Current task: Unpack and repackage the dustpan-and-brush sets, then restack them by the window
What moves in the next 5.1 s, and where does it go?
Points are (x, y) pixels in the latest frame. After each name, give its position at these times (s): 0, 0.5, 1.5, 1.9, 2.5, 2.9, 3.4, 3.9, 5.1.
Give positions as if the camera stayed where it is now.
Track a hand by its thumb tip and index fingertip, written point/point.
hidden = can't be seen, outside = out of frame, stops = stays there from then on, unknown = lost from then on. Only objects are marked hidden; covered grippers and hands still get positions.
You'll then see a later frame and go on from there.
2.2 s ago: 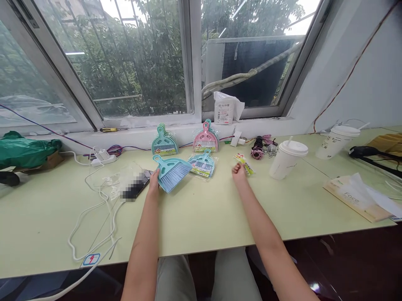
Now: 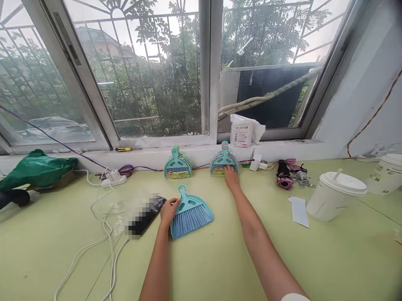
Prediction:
light blue dustpan: (190, 215) (194, 213) (202, 215) (205, 216) (229, 215) (226, 213) (230, 214) (206, 202) (205, 202)
small blue hand brush: (189, 216) (194, 214) (256, 215) (249, 214) (226, 214) (225, 212) (228, 212) (206, 203) (205, 203)
colorful paper label: (299, 211) (299, 211) (299, 211) (299, 211) (299, 211) (299, 211) (299, 211) (299, 211) (228, 194)
left hand: (180, 198)/(180, 201) (184, 199)/(185, 200) (185, 200)/(187, 201) (189, 203)/(187, 208) (208, 213)/(211, 207) (206, 212)/(211, 214) (214, 210)/(211, 194) (200, 203)/(197, 196) (198, 198)/(197, 197)
right hand: (227, 173)/(223, 169) (210, 189)/(208, 188) (250, 204)/(252, 203) (242, 203)/(244, 202) (219, 212)/(219, 211) (217, 211)/(216, 211) (221, 207)/(220, 205) (271, 200)/(282, 194) (236, 198)/(230, 195)

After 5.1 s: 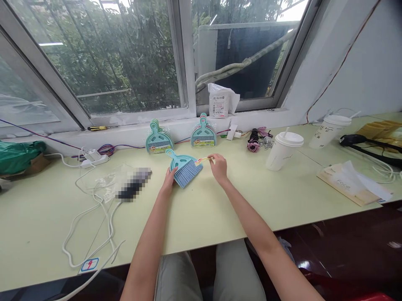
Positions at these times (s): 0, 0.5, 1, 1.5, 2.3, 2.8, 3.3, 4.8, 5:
light blue dustpan: (185, 169) (185, 169) (186, 170) (188, 167) (192, 166) (189, 169) (188, 172) (196, 160) (198, 159)
small blue hand brush: (185, 170) (184, 170) (185, 170) (186, 167) (190, 165) (188, 168) (186, 173) (195, 160) (197, 158)
colorful paper label: (203, 160) (195, 168) (187, 174) (190, 170) (195, 168) (194, 170) (193, 172) (198, 165) (200, 163)
clear plastic bag: (115, 181) (115, 181) (115, 181) (115, 181) (150, 168) (159, 165) (160, 162) (184, 156) (190, 158)
left hand: (178, 166)/(177, 166) (180, 167)/(181, 167) (182, 170)/(181, 167) (185, 172)/(181, 167) (169, 170)/(171, 164) (168, 173)/(167, 170) (162, 169)/(163, 168) (179, 164)/(184, 163) (187, 167)/(187, 164)
right hand: (210, 162)/(206, 160) (201, 164)/(195, 160) (197, 173)/(189, 172) (192, 169)/(194, 165) (196, 168)/(199, 165) (196, 169)/(197, 166) (195, 171)/(195, 168) (199, 165)/(203, 162) (200, 164)/(206, 161)

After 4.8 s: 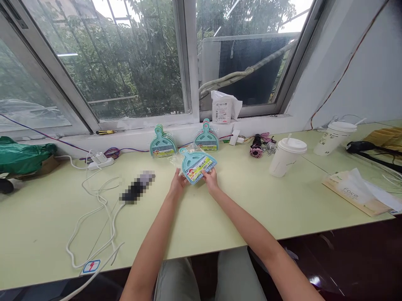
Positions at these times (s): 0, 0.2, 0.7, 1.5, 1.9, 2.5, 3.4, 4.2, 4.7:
light blue dustpan: (198, 165) (200, 164) (204, 161) (186, 165) (178, 166) (188, 172) (193, 174) (199, 164) (202, 158)
small blue hand brush: (197, 164) (199, 163) (202, 160) (185, 165) (178, 166) (188, 171) (192, 173) (199, 163) (202, 157)
colorful paper label: (200, 169) (202, 168) (206, 165) (189, 170) (182, 169) (189, 174) (194, 175) (199, 167) (202, 164)
clear plastic bag: (187, 161) (193, 162) (200, 164) (185, 170) (182, 169) (188, 173) (192, 176) (199, 166) (202, 159)
left hand: (181, 168)/(187, 167) (189, 171)/(190, 168) (201, 176)/(204, 174) (181, 171)/(181, 168) (172, 173)/(173, 169) (179, 174)/(182, 173) (189, 183)/(186, 176) (186, 171)/(188, 170) (190, 168)/(190, 168)
right hand: (201, 170)/(205, 167) (202, 169)/(208, 165) (206, 166)/(211, 163) (196, 176)/(193, 176) (210, 170)/(205, 164) (202, 172)/(200, 173) (204, 174)/(205, 173) (207, 171)/(208, 165) (213, 163)/(214, 161)

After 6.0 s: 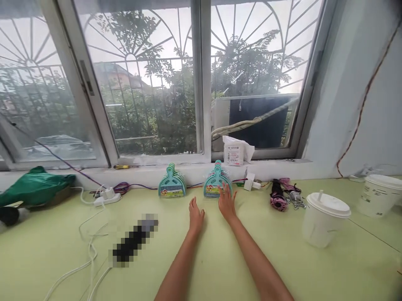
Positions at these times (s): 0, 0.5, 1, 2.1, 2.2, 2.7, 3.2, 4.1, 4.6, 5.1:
light blue dustpan: (171, 185) (171, 185) (171, 185) (171, 185) (171, 185) (171, 185) (171, 185) (171, 185) (173, 184) (187, 204)
small blue hand brush: (171, 185) (171, 185) (171, 185) (171, 185) (171, 185) (171, 185) (171, 185) (171, 185) (173, 184) (187, 203)
colorful paper label: (171, 193) (171, 193) (171, 193) (171, 193) (171, 193) (171, 193) (171, 193) (172, 193) (174, 194) (192, 209)
clear plastic bag: (171, 186) (171, 186) (171, 186) (171, 186) (171, 186) (171, 186) (171, 186) (171, 187) (173, 186) (187, 205)
black smartphone: (135, 240) (141, 231) (144, 239) (141, 253) (141, 253) (142, 251) (146, 245) (131, 234) stops
left hand: (201, 211)/(197, 197) (149, 235)/(136, 222) (152, 245)/(143, 230) (133, 235)/(137, 232) (130, 237)/(134, 233) (142, 251)/(137, 227) (154, 247)/(146, 226) (164, 195)/(158, 194) (167, 191)/(160, 191) (183, 209)/(183, 208)
right hand: (222, 199)/(217, 186) (218, 229)/(209, 221) (219, 229)/(212, 225) (218, 227)/(211, 223) (217, 227)/(211, 223) (217, 227)/(211, 223) (217, 227)/(211, 222) (217, 225)/(211, 215) (217, 223)/(212, 210) (217, 218)/(215, 205)

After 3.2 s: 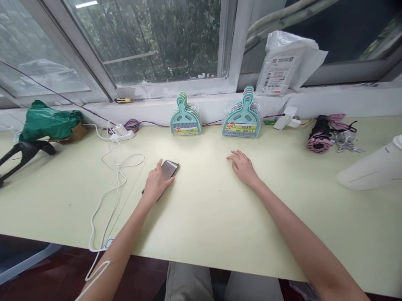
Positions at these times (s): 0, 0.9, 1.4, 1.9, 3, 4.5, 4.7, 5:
light blue dustpan: (185, 120) (182, 120) (184, 120) (203, 141) (220, 165) (222, 162) (219, 164) (216, 167)
small blue hand brush: (185, 120) (182, 120) (184, 120) (202, 140) (218, 162) (219, 162) (218, 164) (216, 168)
colorful paper label: (186, 130) (183, 130) (186, 131) (207, 146) (230, 173) (238, 162) (282, 154) (322, 169)
clear plastic bag: (185, 121) (182, 122) (184, 122) (203, 142) (218, 164) (148, 166) stops
black smartphone: (164, 176) (148, 167) stops
left hand: (172, 177)/(161, 161) (174, 132)/(168, 131) (178, 128)/(170, 128) (197, 146)/(197, 145) (194, 153)/(201, 157) (210, 157)/(209, 155) unknown
right hand: (234, 164)/(227, 159) (234, 162)/(228, 153) (234, 161)/(230, 148) (237, 156)/(236, 143) (233, 168)/(236, 160) (240, 159)/(240, 162) (277, 153)/(268, 158) (303, 156)/(294, 155)

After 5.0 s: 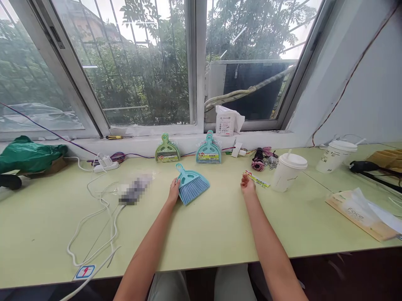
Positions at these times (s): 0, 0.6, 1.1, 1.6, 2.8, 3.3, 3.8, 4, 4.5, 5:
light blue dustpan: (191, 185) (200, 188) (184, 189) (193, 192) (209, 190) (210, 194) (198, 183) (189, 179) (186, 178) (189, 181)
small blue hand brush: (191, 186) (199, 188) (223, 191) (219, 194) (207, 190) (208, 193) (198, 184) (189, 180) (186, 179) (189, 181)
colorful paper label: (258, 180) (256, 179) (256, 179) (256, 179) (256, 179) (256, 179) (256, 179) (254, 179) (211, 183) (213, 175)
left hand: (181, 178)/(183, 179) (196, 185)/(196, 176) (172, 181)/(173, 184) (182, 186)/(181, 190) (192, 191)/(198, 188) (191, 189)/(197, 184) (194, 183)/(191, 180) (185, 179)/(181, 178) (183, 179)/(177, 178) (186, 180)/(181, 179)
right hand: (248, 173)/(243, 173) (201, 181)/(202, 180) (221, 180)/(224, 182) (215, 184)/(216, 183) (201, 190)/(201, 188) (202, 190)/(202, 188) (232, 174)/(232, 170) (242, 179)/(245, 176) (212, 185)/(210, 180) (214, 177)/(213, 171)

